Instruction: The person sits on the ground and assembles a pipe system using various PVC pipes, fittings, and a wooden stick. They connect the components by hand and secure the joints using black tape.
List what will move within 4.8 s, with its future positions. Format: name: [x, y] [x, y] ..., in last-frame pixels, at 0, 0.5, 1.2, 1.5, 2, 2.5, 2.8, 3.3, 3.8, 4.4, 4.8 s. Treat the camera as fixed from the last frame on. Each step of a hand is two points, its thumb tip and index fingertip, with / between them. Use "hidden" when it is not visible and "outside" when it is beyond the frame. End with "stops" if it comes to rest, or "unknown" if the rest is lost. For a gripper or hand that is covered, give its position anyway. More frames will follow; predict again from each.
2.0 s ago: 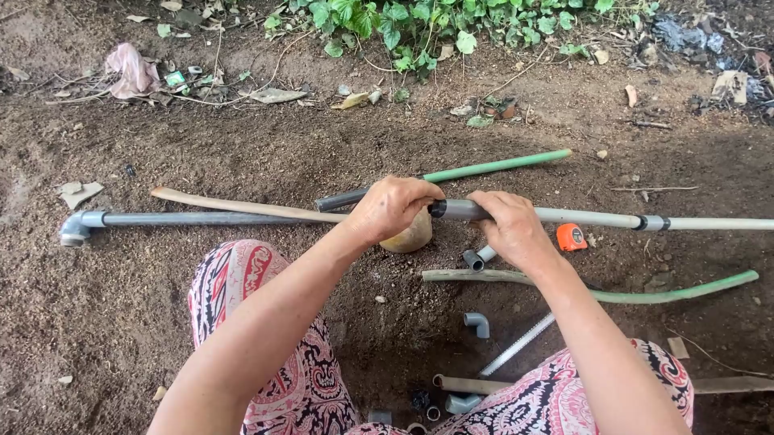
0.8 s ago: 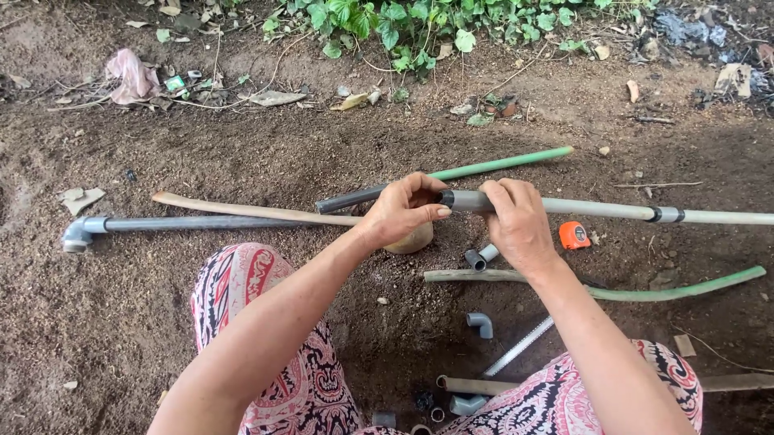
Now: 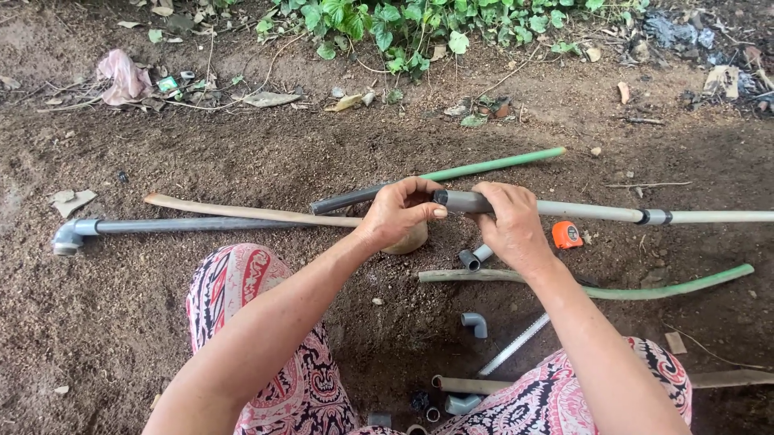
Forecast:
left hand: [443, 215]/[437, 189] [444, 216]/[436, 193] [444, 213]/[440, 189] [443, 208]/[436, 195] [443, 202]/[439, 199] [440, 196]/[438, 190] [437, 192]/[435, 196] [441, 186]/[441, 188] [438, 185]/[436, 204] [447, 209]/[438, 191] [440, 208]/[439, 210]

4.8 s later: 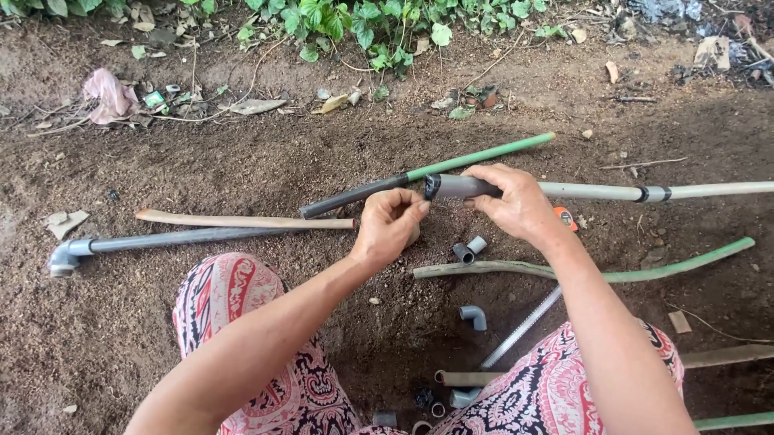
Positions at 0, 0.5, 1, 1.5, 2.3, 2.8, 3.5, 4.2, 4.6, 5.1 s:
long white PVC pipe with grey couplings: [602, 192] [592, 192] [592, 191] [598, 193] [587, 186] [583, 197] [588, 190] [593, 199] [570, 207] [560, 210]
black rubber tape strip: [432, 186] [427, 193] [424, 192] [439, 183] [425, 194] [433, 214] [414, 183] [435, 223] [389, 173] [398, 182]
left hand: [426, 202]/[425, 205] [422, 183]/[424, 189] [399, 198]/[399, 201] [377, 219]/[382, 214] [430, 219]/[424, 215] [432, 194]/[432, 198] [395, 169]/[397, 175] [428, 246]/[434, 238] [388, 191]/[399, 189] [397, 209]/[400, 196]
right hand: [464, 200]/[459, 175] [469, 210]/[458, 185] [467, 206]/[455, 183] [468, 199]/[459, 173] [469, 200]/[454, 177] [467, 214]/[454, 189] [464, 205]/[455, 177] [464, 204]/[453, 182] [453, 227]/[444, 205] [443, 222]/[436, 207]

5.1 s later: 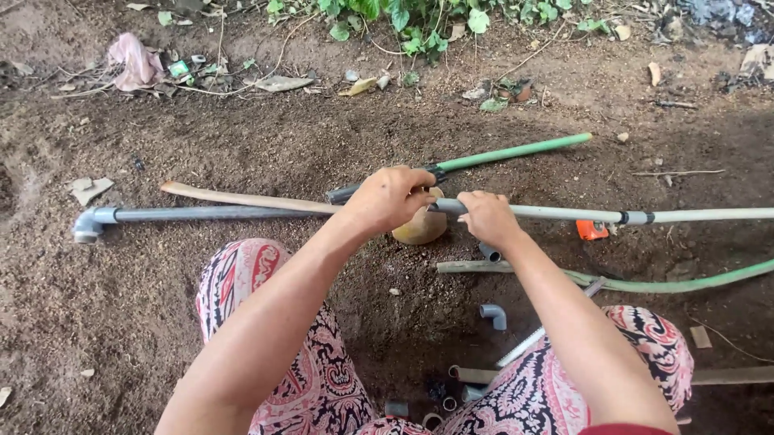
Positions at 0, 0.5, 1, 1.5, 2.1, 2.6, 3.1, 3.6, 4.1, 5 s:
black rubber tape strip: [434, 174] [439, 194] [468, 209] [464, 223] [456, 224] [449, 220] [474, 227] [446, 228] [461, 233] [459, 228]
left hand: [431, 202]/[434, 188] [432, 208]/[433, 203] [460, 196]/[457, 205] [459, 208]/[450, 225] [455, 216]/[455, 231] [441, 205]/[441, 231] [389, 192]/[392, 177] [436, 226]/[437, 221] [455, 232]/[463, 222] [451, 216]/[451, 213]
right hand: [464, 216]/[458, 200] [462, 171]/[455, 148] [480, 206]/[470, 196] [497, 239]/[488, 213] [462, 229]/[452, 224] [466, 222]/[469, 240] [495, 228]/[499, 243] [464, 228]/[460, 232] [475, 235]/[470, 220] [470, 241]/[459, 208]

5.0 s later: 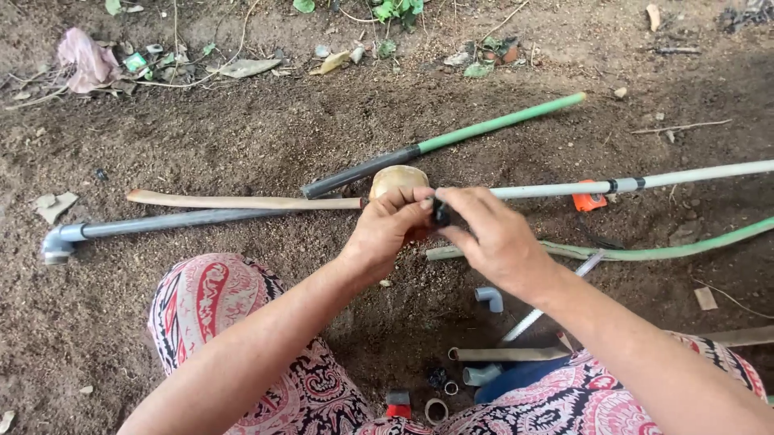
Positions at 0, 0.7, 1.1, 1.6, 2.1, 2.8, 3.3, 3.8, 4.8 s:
long white PVC pipe with grey couplings: [578, 188] [578, 188] [575, 186] [598, 165] [612, 173] [633, 195] [647, 202] [658, 217] [650, 209]
black rubber tape strip: [465, 193] [465, 193] [463, 195] [471, 168] [438, 182] [458, 197] [467, 210] [477, 224] [479, 215]
left hand: [432, 200]/[432, 197] [438, 216]/[435, 198] [436, 224]/[431, 204] [449, 269]/[431, 251] [424, 171]/[412, 163] [445, 209]/[423, 181] [455, 231]/[443, 200] [455, 245]/[453, 209] [462, 239]/[456, 204]
right hand: [452, 226]/[435, 192] [449, 270]/[441, 273] [498, 209]/[490, 179] [492, 181]/[486, 162] [469, 184]/[457, 164] [451, 211]/[438, 178] [451, 228]/[443, 192] [463, 233]/[451, 206] [462, 225]/[457, 185]

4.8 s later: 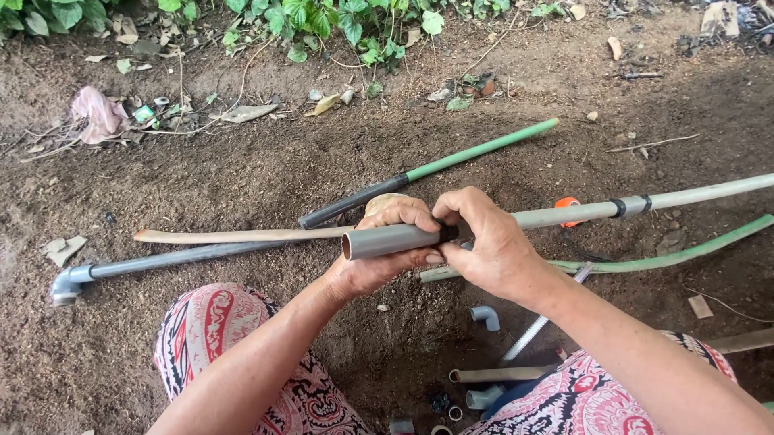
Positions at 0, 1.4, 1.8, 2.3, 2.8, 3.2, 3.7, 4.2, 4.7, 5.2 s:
black rubber tape strip: [447, 232] [439, 227] [438, 216] [429, 212] [443, 215] [443, 235] [449, 231] [429, 219] [422, 243] [419, 240]
left hand: [441, 257]/[434, 224] [441, 250]/[429, 221] [430, 220]/[416, 195] [423, 210]/[409, 195] [434, 224]/[418, 201] [443, 262]/[430, 225] [447, 262]/[435, 225] [426, 214]/[408, 206] [425, 226]/[411, 209] [420, 222]/[412, 214]
right hand: [444, 245]/[434, 208] [451, 218]/[441, 214] [438, 247]/[441, 243] [425, 260]/[420, 259] [442, 250]/[444, 254] [437, 181]/[439, 199] [450, 200]/[442, 205] [462, 228]/[452, 233] [429, 316]/[419, 312] [428, 338]/[401, 292]

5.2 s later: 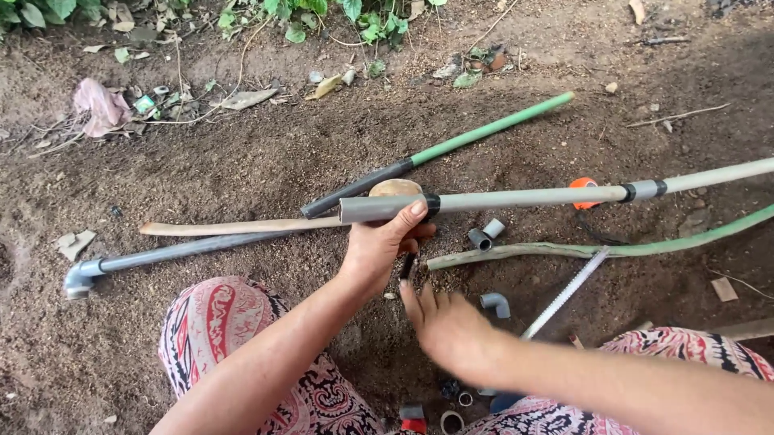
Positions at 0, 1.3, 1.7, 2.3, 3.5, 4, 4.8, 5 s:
long white PVC pipe with grey couplings: [579, 195] [584, 197] [582, 191] [585, 190] [571, 159] [561, 157] [566, 157] [570, 159]
black rubber tape strip: [421, 230] [436, 193] [437, 178] [460, 157] [434, 180] [411, 199] [412, 179] [415, 191]
left hand: [420, 210]/[414, 202] [438, 228]/[424, 205] [432, 202]/[420, 193] [432, 186]/[415, 195] [412, 149]/[397, 161] [401, 146]/[403, 164] [406, 155]/[392, 167] [407, 162]/[399, 184]
right hand: [435, 328]/[406, 282] [425, 174]/[417, 144] [441, 152]/[444, 128] [484, 104]/[494, 71] [440, 206]/[449, 188] [422, 306]/[406, 285] [472, 140]/[467, 142] [451, 147]/[451, 162]

